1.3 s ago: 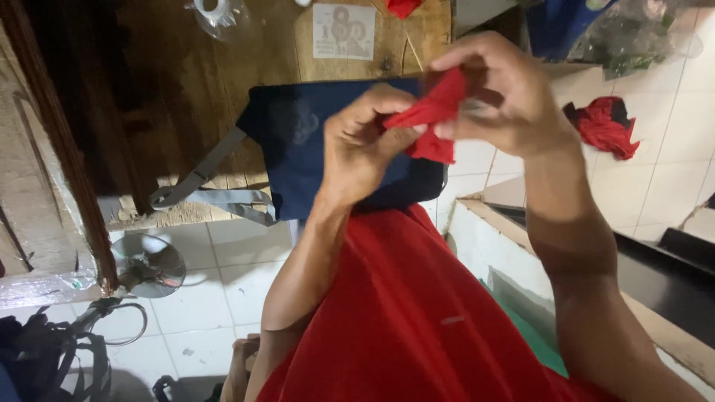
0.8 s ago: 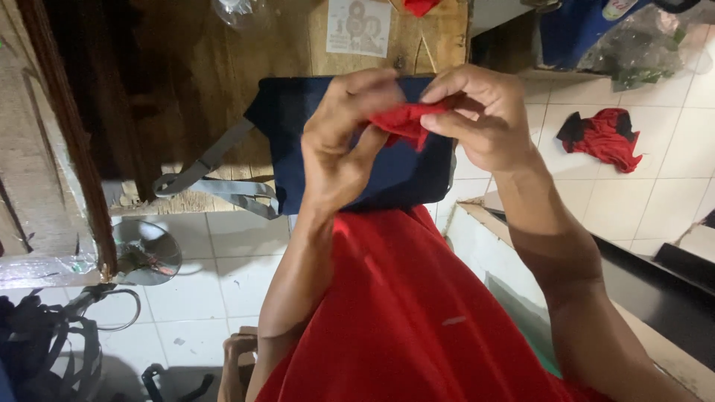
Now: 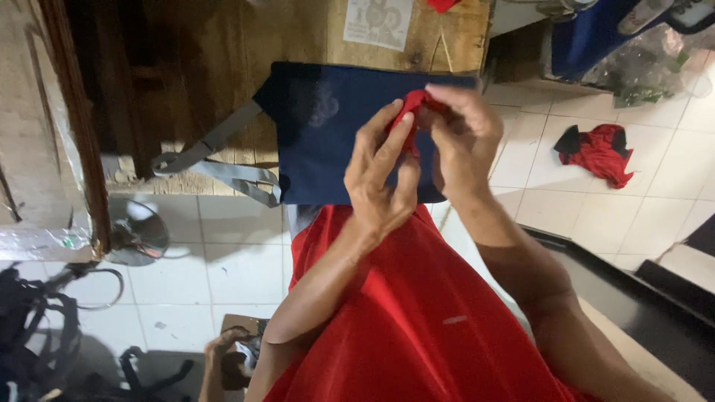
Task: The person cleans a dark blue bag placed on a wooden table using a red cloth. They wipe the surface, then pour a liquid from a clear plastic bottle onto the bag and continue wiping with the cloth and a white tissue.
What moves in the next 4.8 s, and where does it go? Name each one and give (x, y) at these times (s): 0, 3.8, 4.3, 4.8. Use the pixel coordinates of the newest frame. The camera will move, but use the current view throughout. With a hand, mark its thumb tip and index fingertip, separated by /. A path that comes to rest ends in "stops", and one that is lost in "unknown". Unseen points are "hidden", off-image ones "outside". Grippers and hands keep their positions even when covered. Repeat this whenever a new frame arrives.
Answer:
small red cloth: (414, 112) (340, 60) (337, 103) (336, 105)
right hand: (425, 112)/(428, 87) (336, 67)/(338, 52) (334, 108)/(331, 99) (335, 112)/(331, 104)

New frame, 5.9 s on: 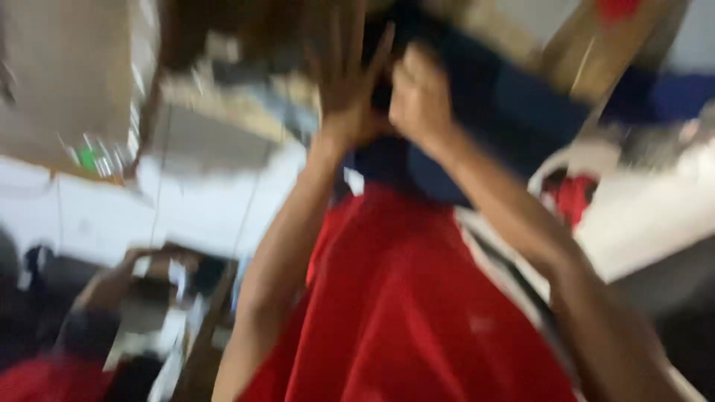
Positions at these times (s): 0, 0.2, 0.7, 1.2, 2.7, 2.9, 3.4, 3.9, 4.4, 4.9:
small red cloth: (400, 66) (397, 61) (393, 88) (417, 85) (421, 80) (426, 61) (404, 55) (399, 48) (418, 35) hidden
dark blue bag with gray strap: (464, 112) (464, 118) (459, 134) (465, 127) (474, 132) (479, 128) (475, 131) (475, 127) (466, 133) (475, 130)
right hand: (408, 68)/(407, 57) (414, 72)/(411, 70) (407, 85)/(410, 96) (418, 87)/(408, 88) (433, 75)/(430, 78) (433, 69)/(429, 63) (419, 56)/(417, 59) (414, 65)/(413, 65) (415, 70)/(416, 45) (420, 75)/(420, 63)

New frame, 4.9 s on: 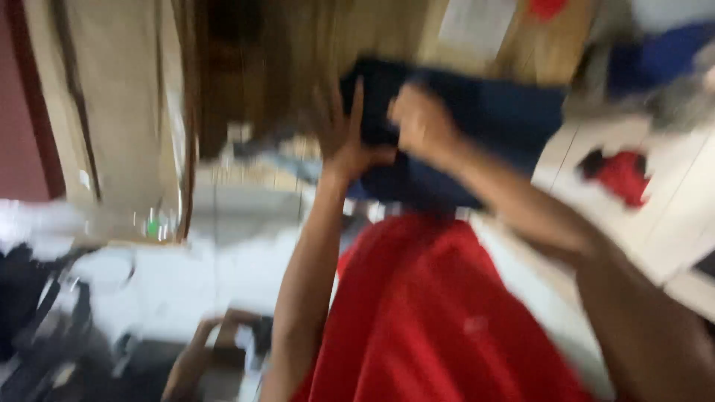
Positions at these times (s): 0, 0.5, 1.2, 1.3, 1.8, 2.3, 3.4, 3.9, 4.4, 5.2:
small red cloth: hidden hidden (372, 85) (374, 113) (431, 59) (394, 129) (400, 96) (424, 82) (477, 78) (481, 96)
dark blue bag with gray strap: (452, 134) (447, 131) (451, 134) (452, 135) (446, 141) (458, 136) (451, 149) (451, 146) (455, 137) (452, 120)
left hand: (398, 158)/(359, 82) (395, 151)/(357, 75) (393, 147)/(355, 79) (387, 141)/(355, 77) (393, 147)/(341, 87) (441, 187)/(413, 150) (442, 191)/(415, 152) (442, 188)/(413, 150) (438, 148)/(408, 117) (422, 148)/(383, 121)
right hand: (395, 103)/(391, 93) (385, 133)/(381, 120) (383, 99)/(378, 96) (385, 118)/(385, 116) (422, 56)/(427, 60) (404, 126)/(396, 123) (400, 113)/(398, 106) (421, 88)/(421, 90) (473, 77)/(473, 62) (483, 100)/(485, 86)

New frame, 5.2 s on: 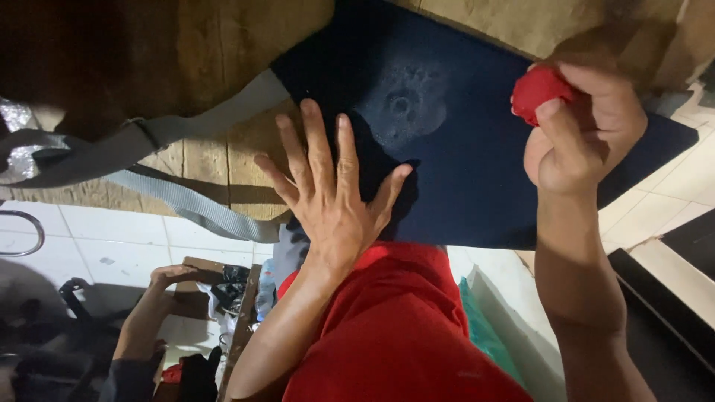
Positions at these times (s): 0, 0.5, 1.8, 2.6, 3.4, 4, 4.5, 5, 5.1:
small red cloth: (542, 94) (523, 115) (442, 60) (440, 57) (618, 39) outside stops
dark blue bag with gray strap: (475, 140) (476, 145) (480, 149) (489, 158) (498, 158) (479, 178) stops
left hand: (411, 167)/(342, 120) (446, 156)/(380, 76) (442, 149)/(395, 40) (444, 147)/(398, 38) (398, 132)/(348, 74) (344, 69)/outside unknown
right hand: (543, 101)/(555, 72) (481, 119)/(509, 92) (442, 104)/(445, 100) (445, 99)/(436, 92) (583, 42)/(624, 2) outside unknown

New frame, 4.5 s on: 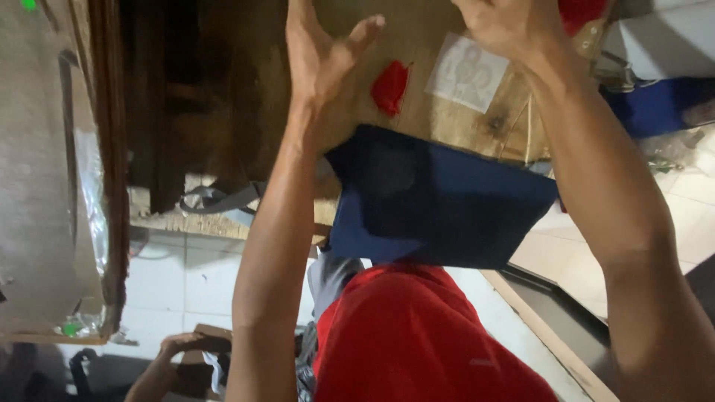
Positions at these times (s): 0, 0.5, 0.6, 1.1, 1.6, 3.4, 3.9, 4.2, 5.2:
clear plastic bottle: hidden (383, 87) (379, 118) (368, 164) (370, 151) hidden hidden hidden (287, 92)
left hand: (380, 14)/outside (382, 93)/(360, 50) (368, 131)/(361, 86) (347, 148)/(372, 145) (339, 142)/(370, 135) unknown

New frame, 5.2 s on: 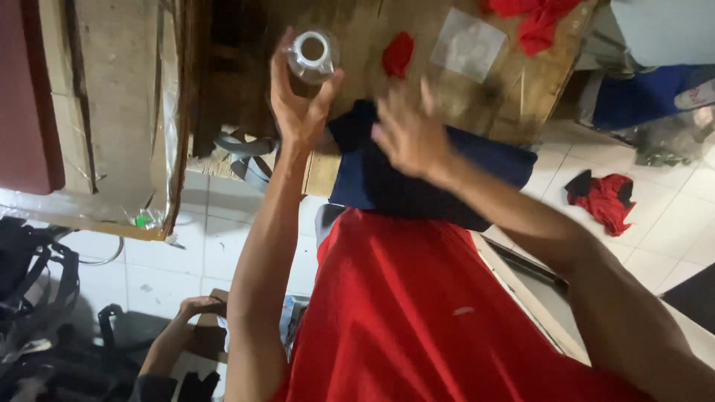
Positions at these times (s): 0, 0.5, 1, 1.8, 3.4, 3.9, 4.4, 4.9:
dark blue bag with gray strap: (425, 173) (425, 173) (425, 173) (425, 173) hidden hidden (498, 129) (478, 224)
clear plastic bottle: (312, 59) (326, 59) (384, 84) (480, 81) hidden hidden hidden hidden
white bottle cap: hidden hidden (414, 78) (547, 80) hidden hidden hidden hidden
left hand: (337, 78)/(286, 38) (349, 76)/(310, 35) (407, 102)/(377, 38) (489, 122)/(493, 34) unknown

